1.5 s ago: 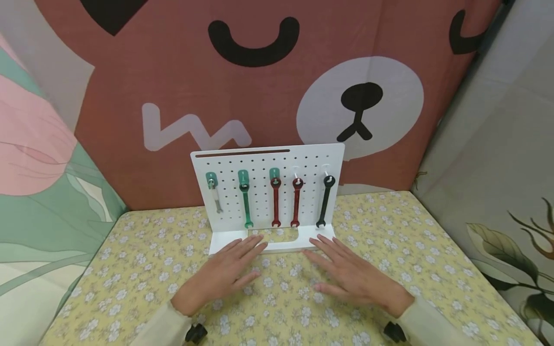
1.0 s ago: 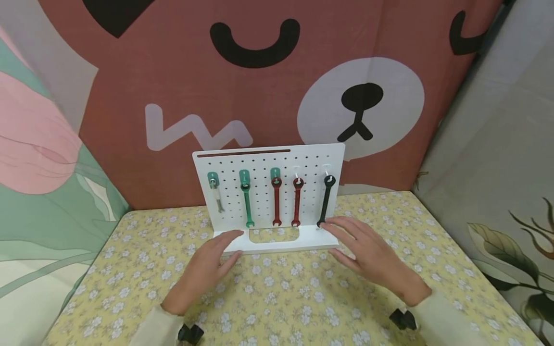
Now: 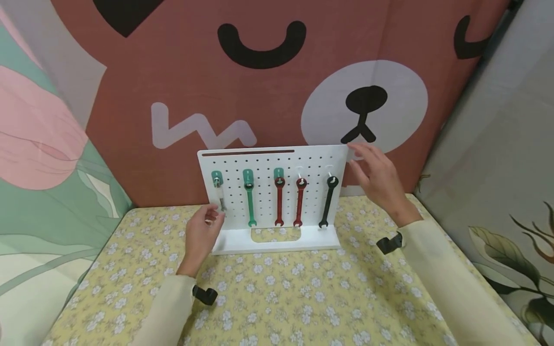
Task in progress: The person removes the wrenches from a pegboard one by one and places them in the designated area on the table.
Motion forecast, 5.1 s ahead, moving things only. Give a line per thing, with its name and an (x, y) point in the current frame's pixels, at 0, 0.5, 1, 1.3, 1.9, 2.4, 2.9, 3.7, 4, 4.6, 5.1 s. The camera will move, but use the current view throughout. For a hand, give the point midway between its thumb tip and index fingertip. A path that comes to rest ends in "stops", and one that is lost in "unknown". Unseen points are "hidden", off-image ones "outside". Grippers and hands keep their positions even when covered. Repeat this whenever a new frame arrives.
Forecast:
small silver wrench: (220, 196) (221, 196) (220, 196) (220, 196) (220, 196) (220, 197) (220, 197) (222, 201) (221, 204) (219, 206) (218, 208)

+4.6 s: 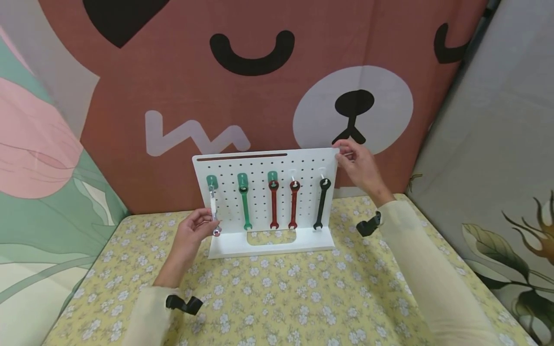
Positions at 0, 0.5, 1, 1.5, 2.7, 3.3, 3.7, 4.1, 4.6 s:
small silver wrench: (215, 210) (213, 212) (209, 210) (199, 211) (188, 252) (196, 253) stops
left hand: (218, 217) (216, 220) (213, 218) (202, 220) (190, 256) (195, 258) (197, 258) (197, 259) (203, 252)

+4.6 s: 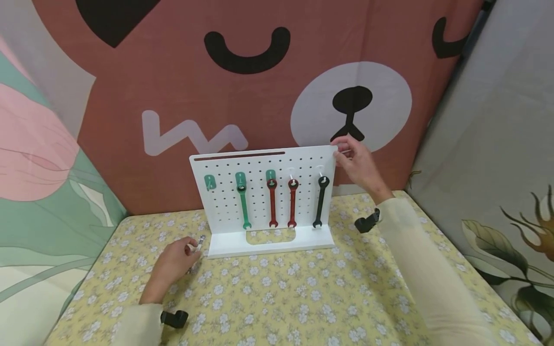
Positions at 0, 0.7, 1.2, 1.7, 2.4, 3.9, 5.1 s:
left hand: (202, 251) (234, 224) (246, 215) (254, 214) (250, 219) (248, 226) (247, 226)

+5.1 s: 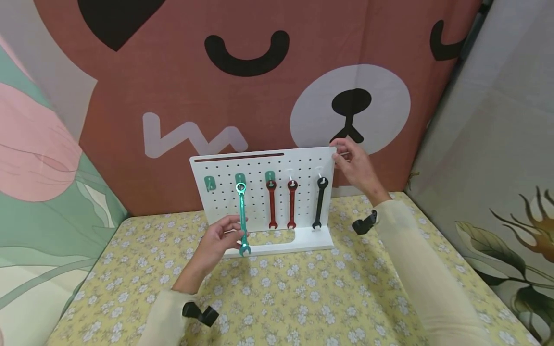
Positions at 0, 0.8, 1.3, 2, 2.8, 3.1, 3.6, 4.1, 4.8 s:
green wrench: (243, 219) (235, 220) (207, 240) (189, 250) (183, 251) (182, 254) stops
left hand: (247, 226) (239, 228) (209, 245) (189, 252) (183, 253) (183, 255) (186, 258) (185, 259) (195, 254)

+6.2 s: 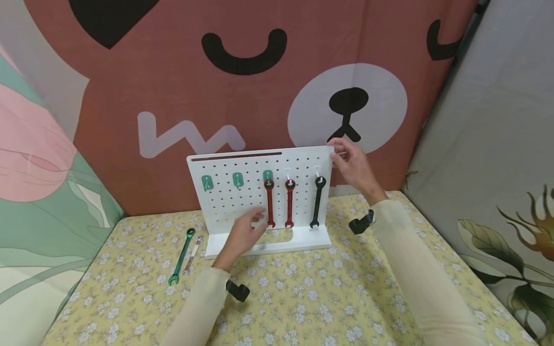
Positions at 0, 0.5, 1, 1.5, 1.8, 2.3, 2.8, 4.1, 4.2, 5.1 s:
red wrench: (270, 204) (272, 204) (273, 208) (272, 210) (271, 211) (270, 214) (270, 216) (270, 217) (270, 217) (254, 214)
left hand: (268, 217) (274, 215) (277, 220) (276, 224) (275, 225) (273, 228) (274, 231) (273, 232) (273, 232) (257, 230)

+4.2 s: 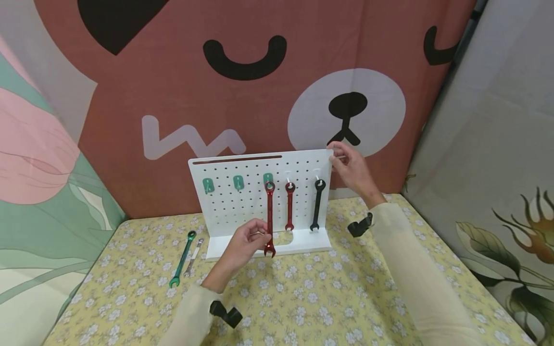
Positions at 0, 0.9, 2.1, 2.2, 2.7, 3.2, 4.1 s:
red wrench: (270, 219) (254, 217) (178, 216) (173, 219) (163, 244) (164, 255) (170, 260)
left hand: (273, 234) (257, 232) (182, 230) (178, 232) (164, 253) (163, 264) (167, 267)

